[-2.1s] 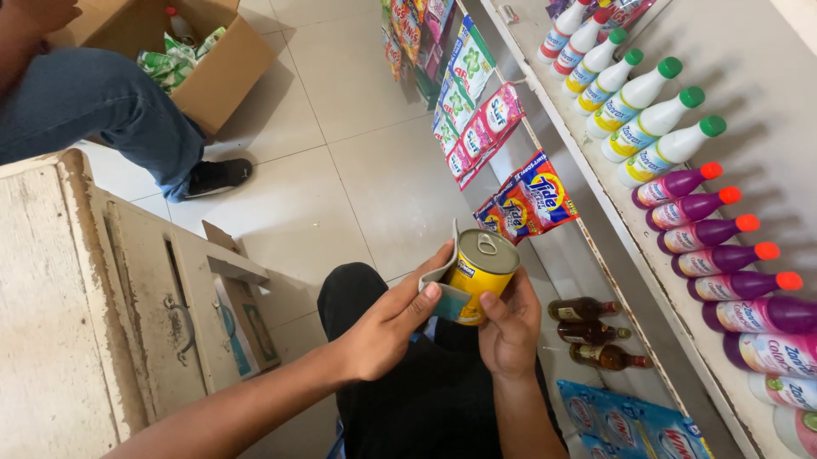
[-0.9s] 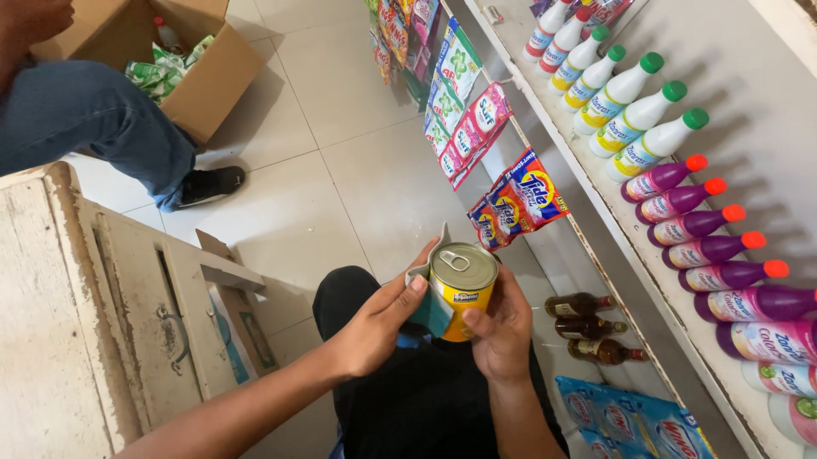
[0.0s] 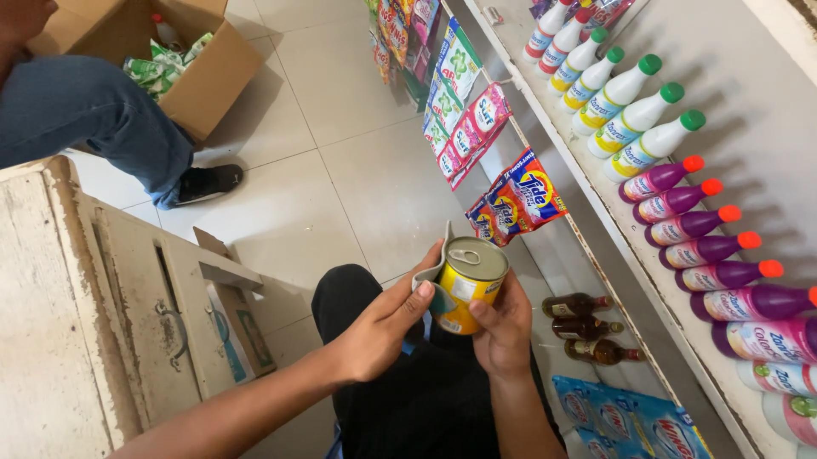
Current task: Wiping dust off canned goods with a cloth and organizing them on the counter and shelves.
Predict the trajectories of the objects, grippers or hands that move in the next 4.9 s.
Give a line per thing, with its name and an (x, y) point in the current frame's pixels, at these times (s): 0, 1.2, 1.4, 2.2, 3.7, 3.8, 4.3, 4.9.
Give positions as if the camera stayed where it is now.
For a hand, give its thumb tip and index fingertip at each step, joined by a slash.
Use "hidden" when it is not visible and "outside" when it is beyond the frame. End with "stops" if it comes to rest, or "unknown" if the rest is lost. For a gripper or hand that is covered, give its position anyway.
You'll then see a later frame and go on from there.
right hand: (474, 304)/(482, 258) (476, 299)/(485, 257) (473, 304)/(479, 259) (470, 313)/(479, 260) (466, 308)/(482, 259) (474, 310)/(484, 256) (481, 302)/(483, 258) (489, 297)/(480, 255)

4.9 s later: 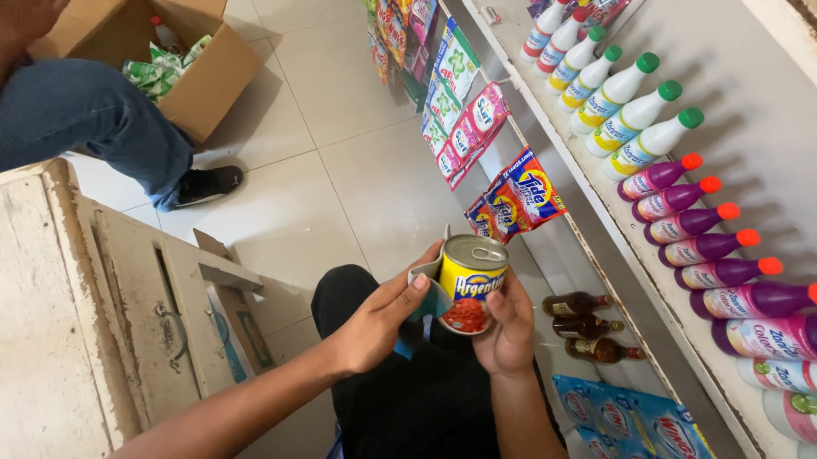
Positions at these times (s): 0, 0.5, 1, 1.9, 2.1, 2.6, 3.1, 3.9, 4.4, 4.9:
right hand: (487, 296)/(478, 254) (466, 306)/(475, 259) (478, 297)/(484, 255) (476, 306)/(486, 261) (486, 293)/(487, 259) (485, 297)/(484, 260) (479, 303)/(481, 259) (474, 295)/(483, 259) (467, 296)/(482, 260) (468, 296)/(482, 263)

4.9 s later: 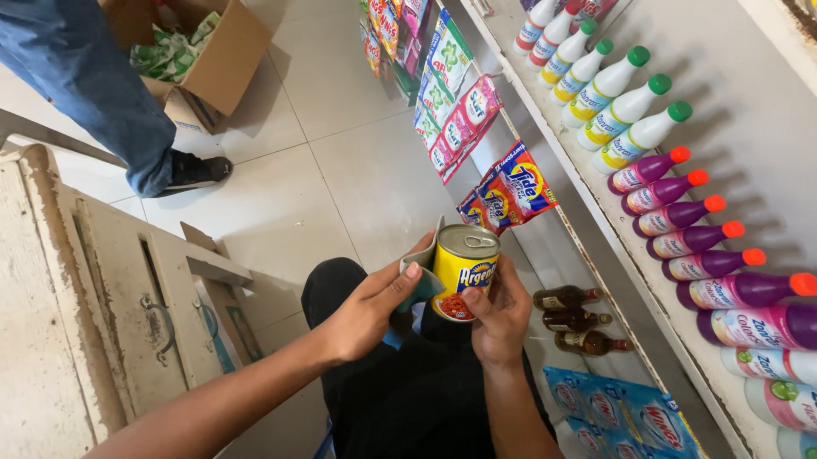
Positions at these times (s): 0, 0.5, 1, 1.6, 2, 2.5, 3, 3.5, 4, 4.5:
right hand: (460, 290)/(475, 256) (456, 287)/(472, 254) (453, 294)/(471, 259) (454, 295)/(471, 261) (471, 287)/(481, 253) (451, 287)/(475, 251) (440, 297)/(468, 253) (454, 299)/(472, 254) (477, 276)/(479, 244) (455, 287)/(476, 250)

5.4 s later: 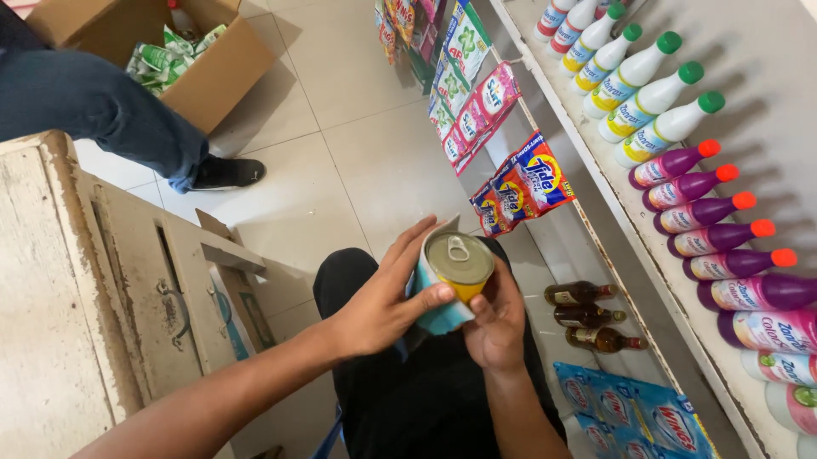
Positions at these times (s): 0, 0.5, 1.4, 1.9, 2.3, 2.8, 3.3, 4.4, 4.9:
yellow Argentina corned beef can: (456, 277) (447, 277) (463, 266) (456, 268) (449, 271) (444, 266) (446, 267) (424, 270) (427, 277)
blue and grey wiping cloth: (434, 297) (432, 304) (435, 276) (430, 286) (433, 290) (430, 297) (432, 296) (422, 315) (421, 321)
left hand: (455, 295)/(448, 223) (454, 299)/(436, 223) (440, 286)/(442, 218) (451, 287)/(440, 225) (455, 297)/(434, 216) (449, 288)/(429, 212) (443, 275)/(435, 209) (449, 306)/(439, 235) (449, 312)/(446, 238)
right hand: (476, 301)/(479, 251) (438, 313)/(465, 250) (463, 288)/(481, 246) (442, 304)/(473, 250) (461, 301)/(475, 249) (458, 298)/(469, 248) (449, 314)/(465, 250) (416, 325)/(443, 256) (442, 322)/(438, 262)

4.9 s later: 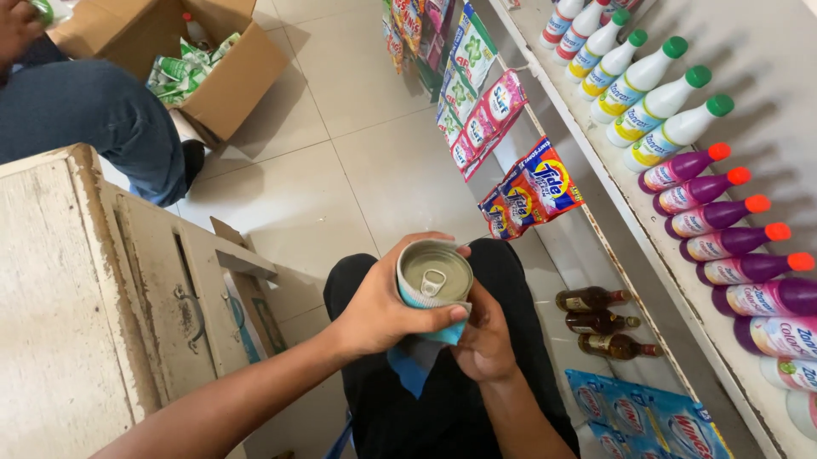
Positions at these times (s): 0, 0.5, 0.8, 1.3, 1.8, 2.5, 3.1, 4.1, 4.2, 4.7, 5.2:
left hand: (457, 318)/(453, 245) (459, 313)/(454, 240) (453, 316)/(449, 243) (451, 307)/(444, 243) (460, 313)/(447, 244) (458, 307)/(441, 241) (455, 302)/(437, 239) stops

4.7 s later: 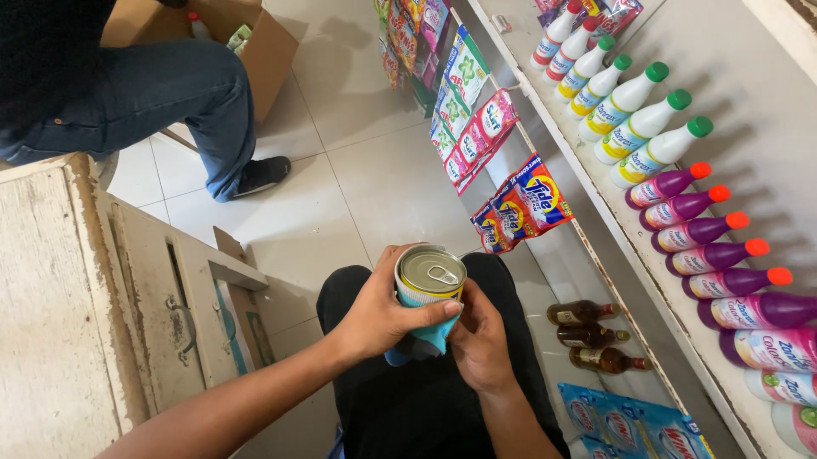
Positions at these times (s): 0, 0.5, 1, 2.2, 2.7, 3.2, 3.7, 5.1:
yellow Argentina corned beef can: (429, 287) (430, 287) (428, 287) (436, 291) (441, 288) (444, 299) (460, 286) (450, 296)
blue and grey wiping cloth: (425, 326) (426, 326) (425, 326) (425, 316) (429, 303) (425, 314) (434, 306) (431, 305)
left hand: (454, 311)/(434, 252) (455, 311)/(433, 251) (454, 309)/(432, 251) (454, 307)/(440, 244) (454, 307)/(434, 240) (455, 316)/(449, 246) (463, 312)/(454, 247) (450, 302)/(437, 237)
right hand: (447, 325)/(443, 277) (446, 325)/(443, 279) (446, 325)/(443, 278) (456, 317)/(448, 278) (454, 316)/(458, 271) (457, 332)/(451, 283) (474, 314)/(473, 274) (461, 323)/(464, 275)

